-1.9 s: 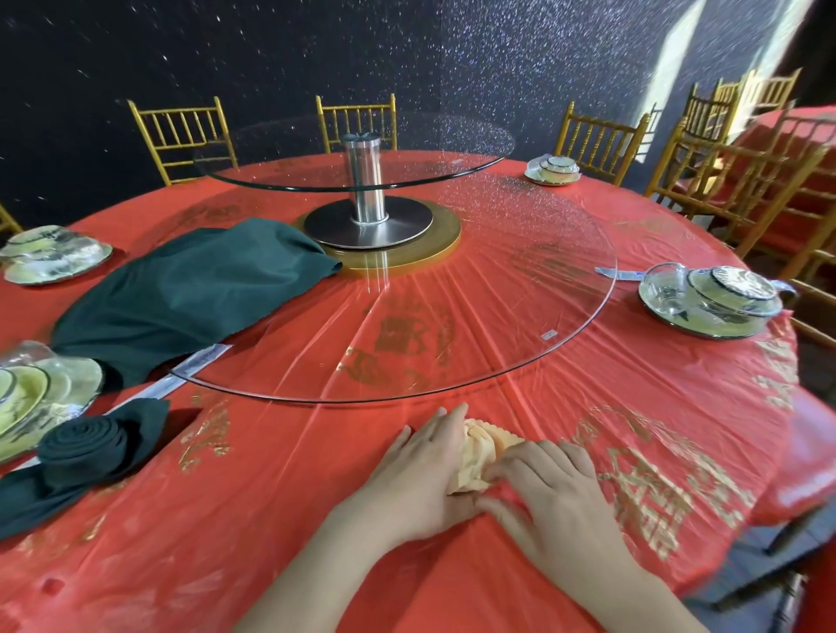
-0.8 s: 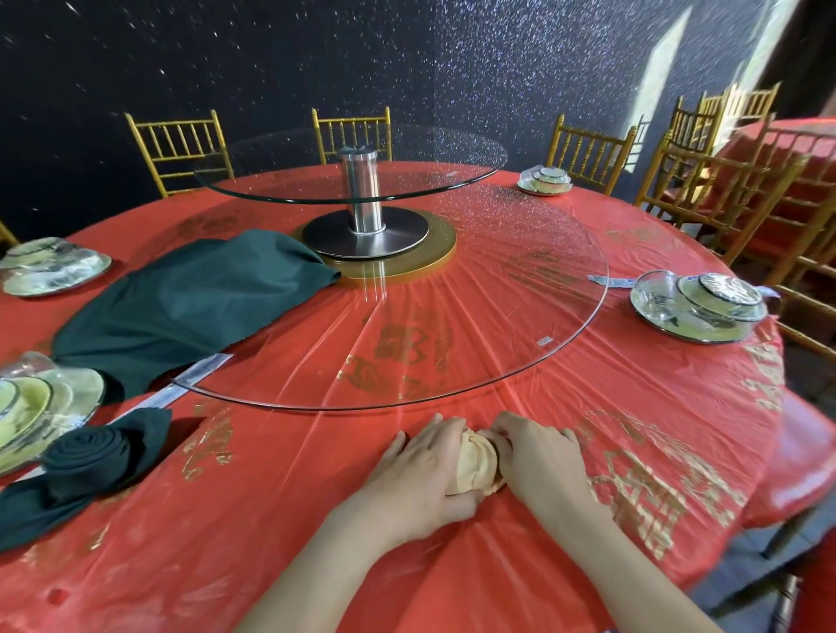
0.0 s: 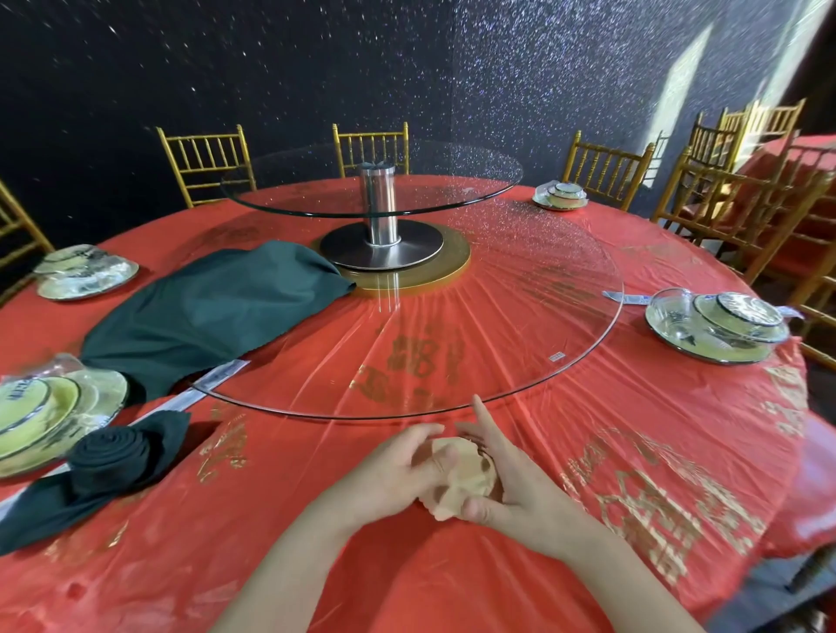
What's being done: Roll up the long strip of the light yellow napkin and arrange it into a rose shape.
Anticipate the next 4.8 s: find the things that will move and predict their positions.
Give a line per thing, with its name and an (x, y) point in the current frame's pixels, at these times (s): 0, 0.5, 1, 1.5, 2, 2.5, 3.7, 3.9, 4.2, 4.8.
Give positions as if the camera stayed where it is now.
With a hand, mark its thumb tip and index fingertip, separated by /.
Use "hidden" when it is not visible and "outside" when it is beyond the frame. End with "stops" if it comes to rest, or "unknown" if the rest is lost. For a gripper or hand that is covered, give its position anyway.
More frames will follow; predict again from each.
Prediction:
light yellow napkin: (458, 476) (474, 479) (457, 461) (462, 489) (456, 492) (445, 495) (475, 474) (466, 470) (451, 465) (469, 461)
left hand: (465, 455)/(447, 411) (468, 518)/(480, 444) (460, 496)/(461, 437) (454, 435)/(457, 436) (440, 440)/(439, 431) (435, 512)/(414, 454) (472, 474)/(465, 418) (484, 483)/(471, 438) (449, 453)/(447, 470) (471, 459)/(457, 410)
right hand: (461, 511)/(473, 391) (468, 518)/(463, 433) (464, 492)/(474, 447) (439, 543)/(459, 402) (438, 540)/(463, 413) (434, 549)/(467, 411) (477, 507)/(475, 446) (488, 458)/(500, 474) (471, 432)/(488, 461) (478, 437)/(501, 463)

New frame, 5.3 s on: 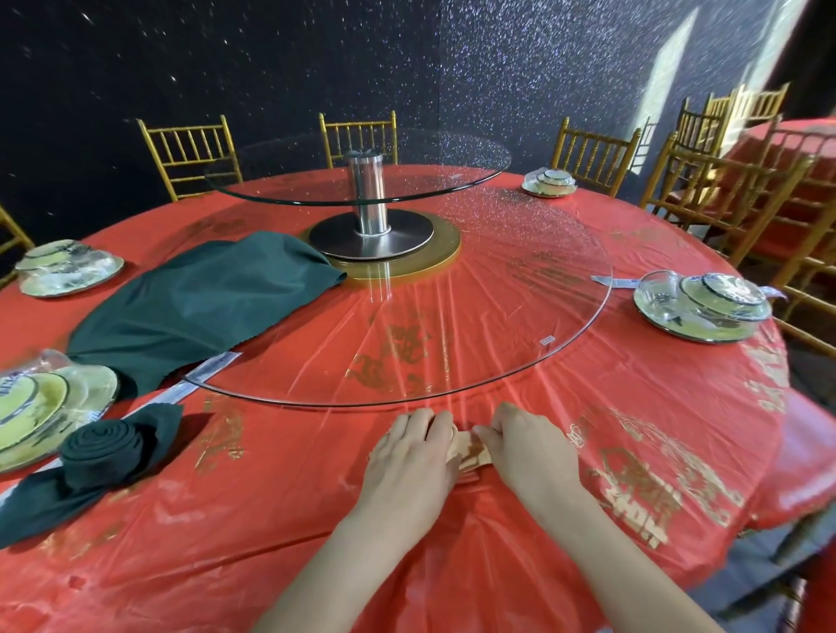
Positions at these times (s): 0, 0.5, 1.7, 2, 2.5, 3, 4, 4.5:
light yellow napkin: (466, 449) (466, 446) (436, 446) (437, 452) (436, 452) (440, 452) (561, 406) (676, 377)
left hand: (460, 475)/(450, 431) (475, 451)/(451, 384) (435, 432)/(415, 407) (438, 436)/(423, 432) (434, 438)/(422, 437) (438, 441)/(422, 441) (566, 402)/(562, 398) (692, 365)/(686, 364)
right hand: (474, 418)/(499, 425) (488, 385)/(503, 405) (425, 479)/(437, 393) (469, 434)/(492, 447) (493, 432)/(488, 438) (492, 410)/(498, 434) (590, 396)/(610, 405) (723, 377)/(733, 384)

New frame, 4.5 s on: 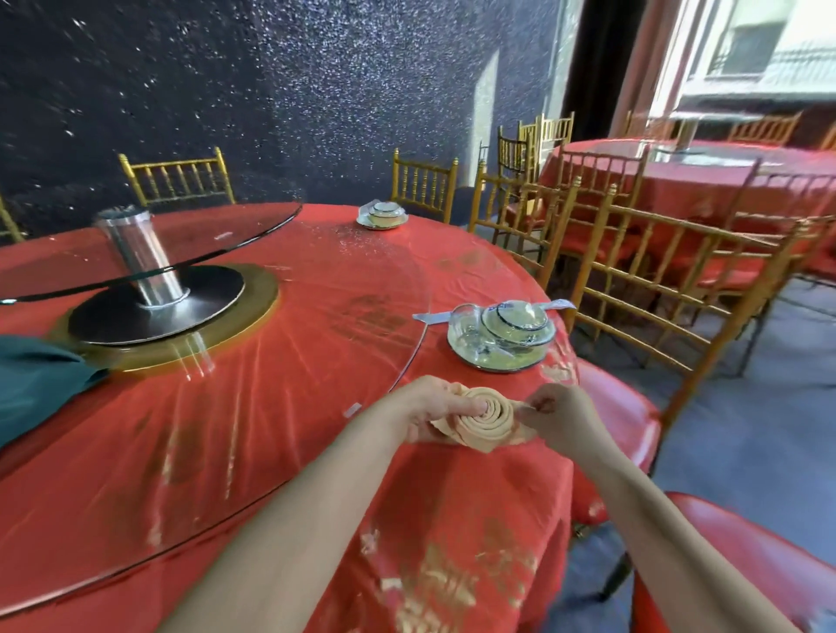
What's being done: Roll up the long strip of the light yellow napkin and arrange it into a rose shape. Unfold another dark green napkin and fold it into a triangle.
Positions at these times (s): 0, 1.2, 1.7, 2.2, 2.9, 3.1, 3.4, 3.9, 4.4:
light yellow napkin: (483, 418) (487, 391) (490, 390) (483, 389) (446, 401) stops
large dark green napkin: (37, 381) (37, 381) (37, 381) (37, 381) (37, 381) (37, 381) outside outside outside
left hand: (487, 409)/(484, 408) (485, 376)/(455, 367) (477, 363)/(456, 375) (410, 364)/(408, 370) (92, 424)/(85, 408) outside outside (156, 450)/(142, 459) (129, 494)/(106, 467)
right hand: (521, 409)/(527, 418) (515, 384)/(520, 398) (524, 388)/(542, 396) (493, 360)/(497, 351) (218, 433)/(229, 395) (158, 457)/(166, 413) (170, 465)/(172, 424) (214, 447)/(215, 416) (210, 452)/(207, 426)

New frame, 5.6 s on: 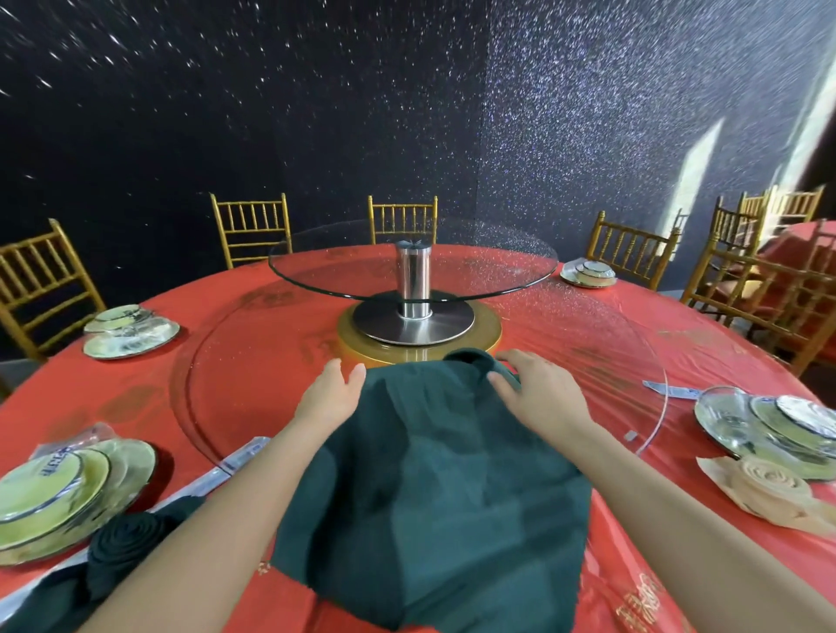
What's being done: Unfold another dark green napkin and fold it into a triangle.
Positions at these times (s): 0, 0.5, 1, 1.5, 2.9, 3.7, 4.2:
large dark green napkin: (434, 489) (456, 509) (468, 523) (467, 510) (438, 502) (446, 556) (448, 550)
left hand: (363, 368)/(342, 359) (394, 435)/(396, 425) (404, 428)/(397, 404) (407, 416)/(414, 399) (386, 385)/(381, 387) (392, 481)/(352, 431) (393, 470)/(354, 424)
right hand: (490, 370)/(494, 354) (490, 368)/(490, 370) (522, 399)/(518, 401) (532, 413)/(544, 397) (480, 376)/(486, 383) (447, 444)/(460, 412) (407, 391)/(408, 385)

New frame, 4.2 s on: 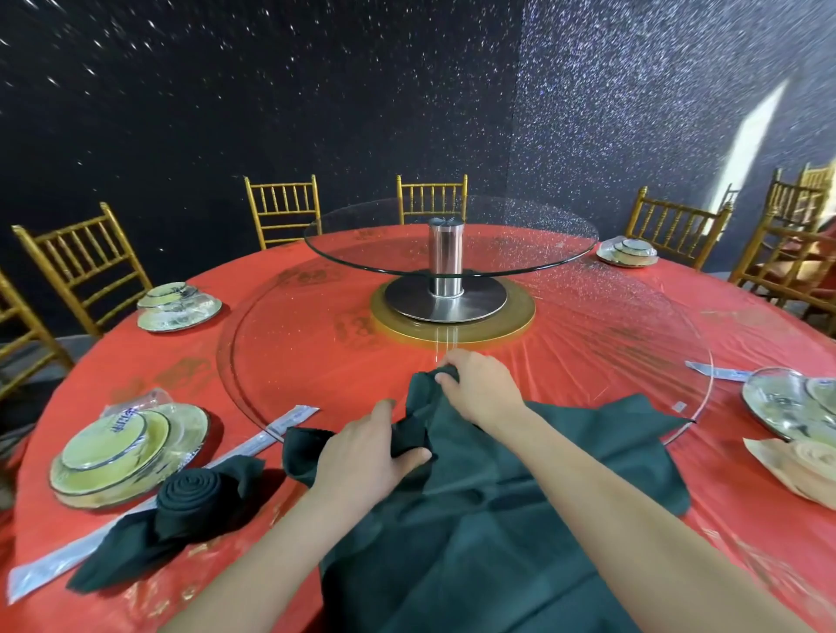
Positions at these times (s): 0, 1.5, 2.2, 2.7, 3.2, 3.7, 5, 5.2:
large dark green napkin: (483, 516) (479, 472) (474, 464) (487, 459) (478, 455) (466, 443) (497, 449) (507, 437)
left hand: (430, 439)/(391, 394) (423, 392)/(406, 372) (421, 398)/(406, 372) (427, 373)/(416, 361) (422, 391)/(407, 374) (413, 392)/(381, 385) (423, 583)/(432, 527) (430, 477)/(419, 469)
right hand: (443, 364)/(443, 358) (454, 369)/(466, 367) (433, 362)/(441, 330) (541, 411)/(556, 404) (536, 430)/(566, 401) (501, 415)/(541, 404) (530, 582)/(544, 572) (543, 474)/(555, 485)

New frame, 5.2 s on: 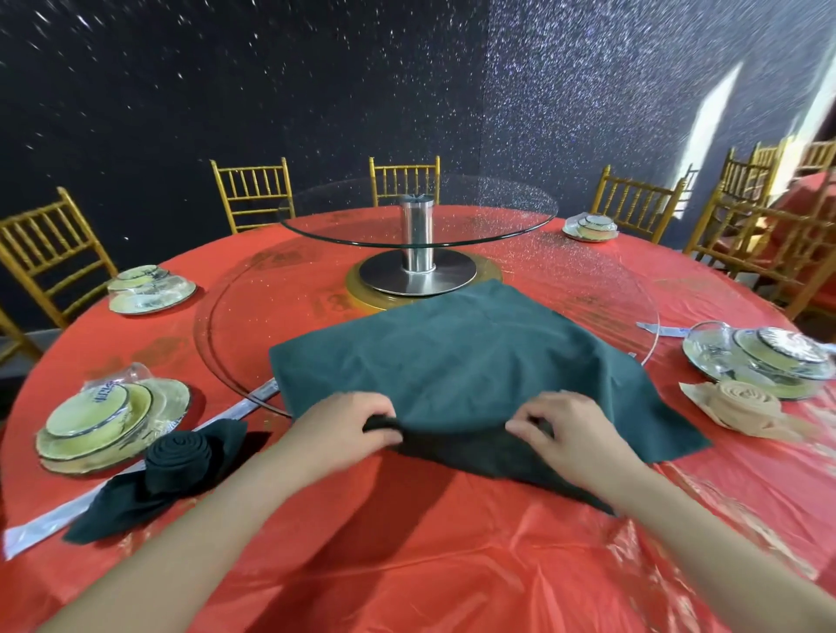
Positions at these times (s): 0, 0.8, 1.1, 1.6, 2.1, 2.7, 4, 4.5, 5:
large dark green napkin: (470, 385) (483, 370) (478, 371) (473, 422) (462, 426) (465, 437) (472, 429) (468, 426) (473, 440)
left hand: (403, 424)/(393, 419) (441, 438)/(440, 391) (417, 370)/(411, 346) (460, 391)/(452, 375) (439, 407)/(427, 388) (438, 422)/(428, 393) (431, 485)/(429, 477) (425, 471)/(415, 496) (446, 520)/(437, 514)
right hand: (502, 415)/(513, 425) (469, 453)/(467, 407) (478, 427)/(479, 426) (536, 469)/(535, 449) (634, 455)/(650, 431) (552, 398)/(563, 377) (468, 617)/(474, 607) (516, 511)/(512, 504) (594, 426)/(594, 432)

